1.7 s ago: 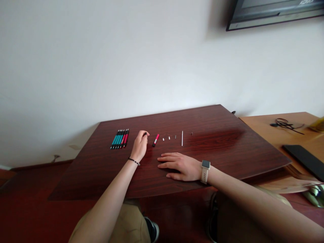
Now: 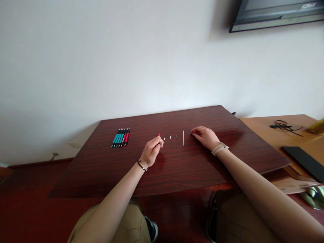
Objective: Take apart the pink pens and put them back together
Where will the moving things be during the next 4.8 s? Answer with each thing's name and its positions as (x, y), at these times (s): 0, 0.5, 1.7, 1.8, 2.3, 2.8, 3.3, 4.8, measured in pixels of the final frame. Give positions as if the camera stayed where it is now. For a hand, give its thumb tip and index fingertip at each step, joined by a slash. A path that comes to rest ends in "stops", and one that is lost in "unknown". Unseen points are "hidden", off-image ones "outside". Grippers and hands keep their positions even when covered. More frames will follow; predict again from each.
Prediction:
black pen grip section: (159, 144) (162, 146) (167, 145) stops
left hand: (160, 144)/(160, 149) (163, 147)/(163, 152) (169, 147)/(170, 145) (170, 147)/(170, 145) (169, 147)/(171, 145) (170, 148)/(171, 145) (171, 148)/(169, 146) (172, 150)/(170, 148)
right hand: (194, 134)/(192, 133) (192, 133)/(191, 133) (172, 145)/(171, 143) (172, 145)/(171, 144) (173, 145)/(172, 144) (172, 145)/(172, 145) (173, 146)/(171, 144) (174, 143)/(176, 150)

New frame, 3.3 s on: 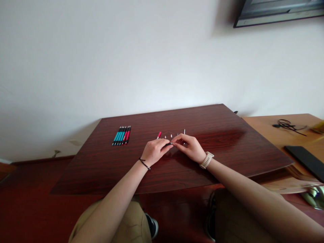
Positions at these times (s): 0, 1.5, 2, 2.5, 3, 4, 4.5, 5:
right hand: (174, 144)/(173, 143) (175, 141)/(177, 148) (179, 144)/(173, 139) (180, 146)/(173, 135) (181, 145)/(174, 136) (174, 144)/(175, 148) (174, 144)/(179, 151) (177, 141)/(183, 149)

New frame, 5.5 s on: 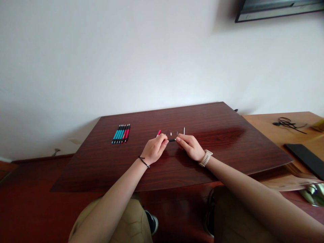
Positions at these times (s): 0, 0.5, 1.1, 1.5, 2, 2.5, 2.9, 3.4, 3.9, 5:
black pen grip section: (172, 140) (171, 139) (173, 140) (191, 125) (193, 128) stops
small metal pen tip cone: hidden (176, 138) (177, 135) (194, 121) hidden hidden hidden (195, 124) stops
left hand: (167, 141)/(166, 143) (168, 142)/(166, 140) (170, 144)/(168, 144) (170, 145)/(169, 146) (170, 145)/(169, 146) (170, 146)/(169, 147) (170, 144)/(169, 145) (153, 135)/(154, 132) (163, 138)/(165, 136) (167, 141)/(169, 138)
right hand: (177, 139)/(182, 148) (177, 138)/(182, 147) (176, 138)/(177, 136) (191, 124)/(193, 123) (193, 126)/(194, 125) (193, 128)/(194, 125) (192, 127)/(194, 123) (198, 120)/(199, 115) (194, 125)/(191, 119) (171, 147)/(168, 136)

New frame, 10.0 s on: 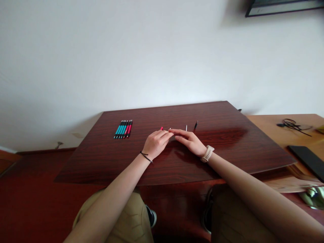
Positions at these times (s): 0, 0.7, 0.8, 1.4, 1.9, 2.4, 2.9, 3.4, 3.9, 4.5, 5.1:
pink pen barrel: (161, 128) (161, 128) (161, 128) (161, 128) (161, 128) (161, 130) (160, 131) (160, 132) (162, 132) (168, 131) (170, 133)
left hand: (169, 137)/(174, 136) (169, 137)/(174, 135) (169, 137)/(174, 135) (169, 137)/(174, 136) (169, 137)/(170, 137) (171, 138)/(171, 135) (166, 134)/(165, 128) (160, 134)/(158, 134) (160, 133)/(160, 135) (166, 133)/(165, 133) (167, 134)/(167, 134)
right hand: (175, 138)/(169, 131) (176, 137)/(169, 131) (176, 136)/(170, 131) (177, 136)/(170, 131) (177, 136)/(170, 132) (174, 139)/(170, 136) (178, 132)/(176, 132) (179, 131)/(177, 131) (180, 131)/(178, 131) stops

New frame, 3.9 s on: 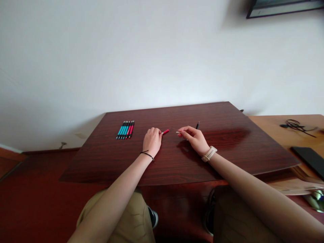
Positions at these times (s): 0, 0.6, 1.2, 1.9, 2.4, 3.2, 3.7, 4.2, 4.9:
pink pen barrel: (164, 133) (170, 132) (172, 133) (173, 135) (173, 134) (173, 133) stops
left hand: (161, 133)/(161, 135) (167, 133)/(167, 134) (169, 134)/(169, 135) (171, 138)/(173, 136) (170, 136)/(173, 135) (169, 134)/(172, 133) stops
right hand: (182, 131)/(179, 132) (183, 131)/(180, 131) (183, 130)/(181, 130) (183, 131)/(181, 130) (183, 131)/(181, 131) (182, 131)/(180, 131) (184, 129)/(180, 130) (190, 128)/(188, 127) (190, 134)/(193, 134)

